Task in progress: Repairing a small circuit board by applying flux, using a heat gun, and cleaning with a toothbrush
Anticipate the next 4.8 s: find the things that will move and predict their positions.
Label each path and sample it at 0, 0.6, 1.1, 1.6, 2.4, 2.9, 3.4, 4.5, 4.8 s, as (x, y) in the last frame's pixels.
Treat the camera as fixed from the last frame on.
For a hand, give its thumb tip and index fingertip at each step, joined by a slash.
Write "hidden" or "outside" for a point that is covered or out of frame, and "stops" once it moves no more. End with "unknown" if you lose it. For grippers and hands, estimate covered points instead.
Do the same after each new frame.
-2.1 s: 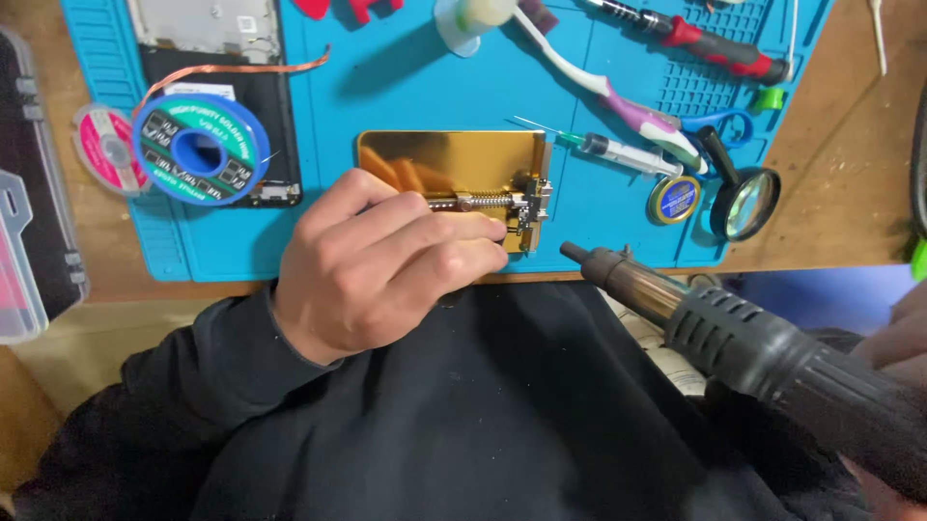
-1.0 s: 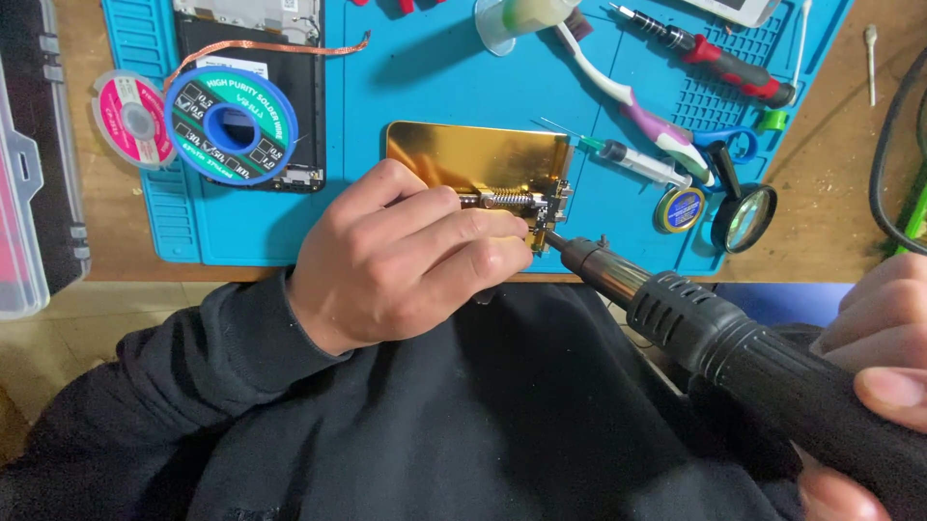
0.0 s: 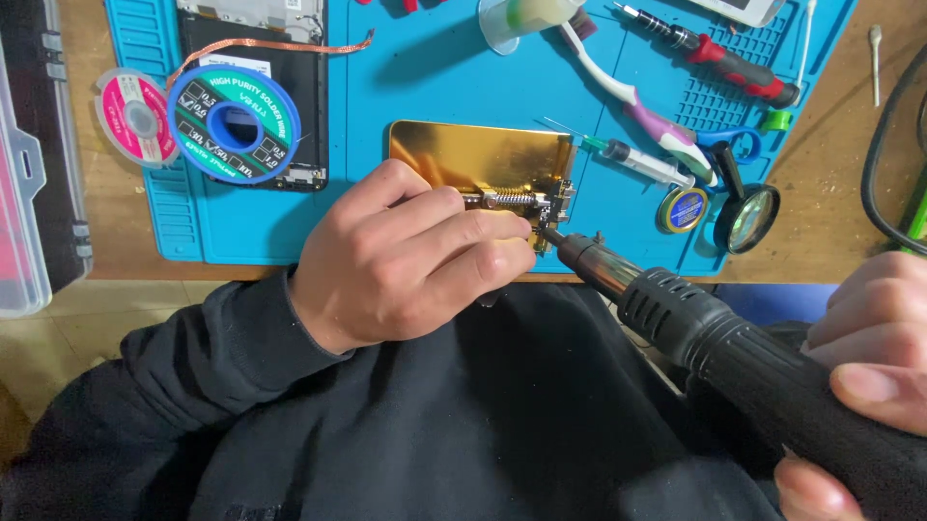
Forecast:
right hand: (788, 496)/(838, 369) (801, 503)/(842, 376) (806, 502)/(853, 382) (791, 495)/(846, 380) (802, 506)/(844, 379) (792, 495)/(841, 380) (798, 513)/(842, 379) (798, 505)/(845, 381) (798, 498)/(848, 387)

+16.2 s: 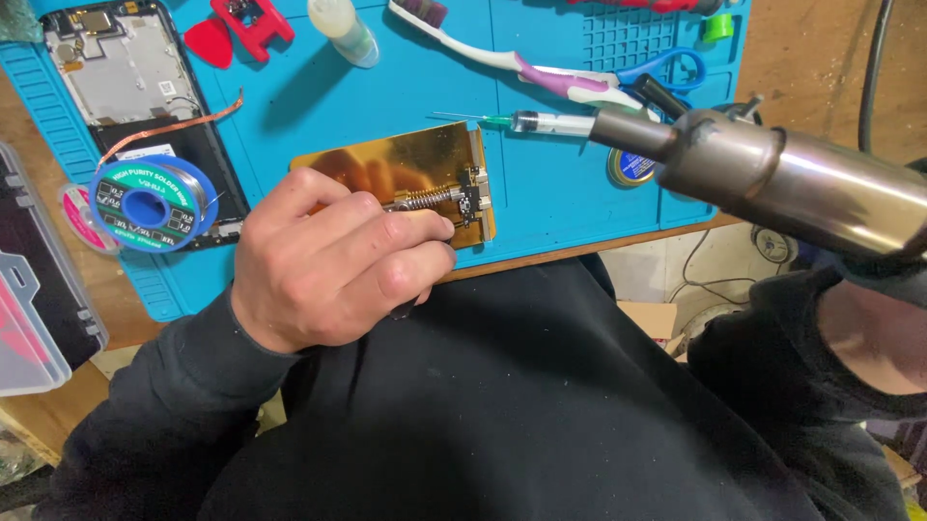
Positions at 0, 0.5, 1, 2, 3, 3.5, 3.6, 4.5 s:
black hot air gun: hidden hidden (696, 308) (669, 303) (669, 310) stops
left hand: (433, 233)/(443, 247) (435, 222)/(444, 246) (421, 212)/(432, 245) (403, 221)/(422, 246) stops

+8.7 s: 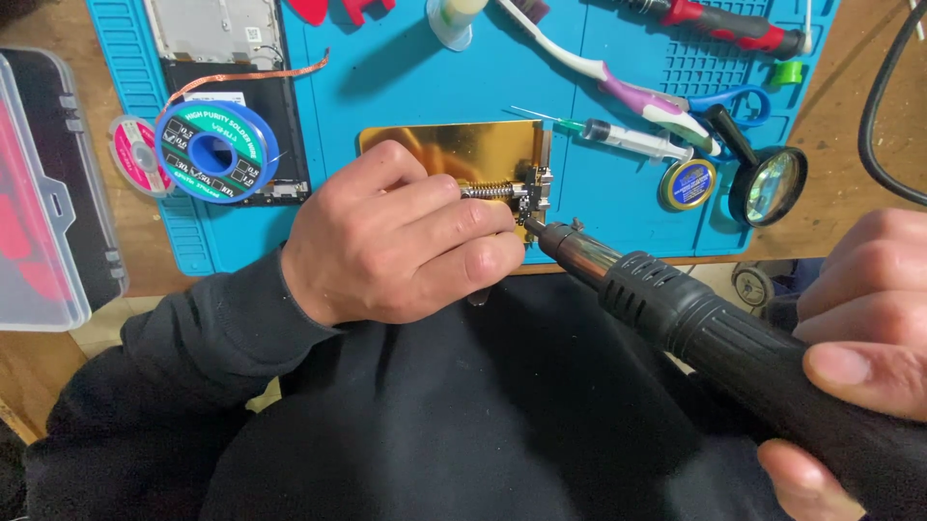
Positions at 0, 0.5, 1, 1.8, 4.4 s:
black curved tweezers: (478, 297) (478, 297) (478, 297) (478, 297) (394, 254)
left hand: (496, 211)/(508, 236) (500, 211)/(510, 236) (503, 211)/(511, 235) (501, 213)/(510, 236) (395, 255)/(385, 267)

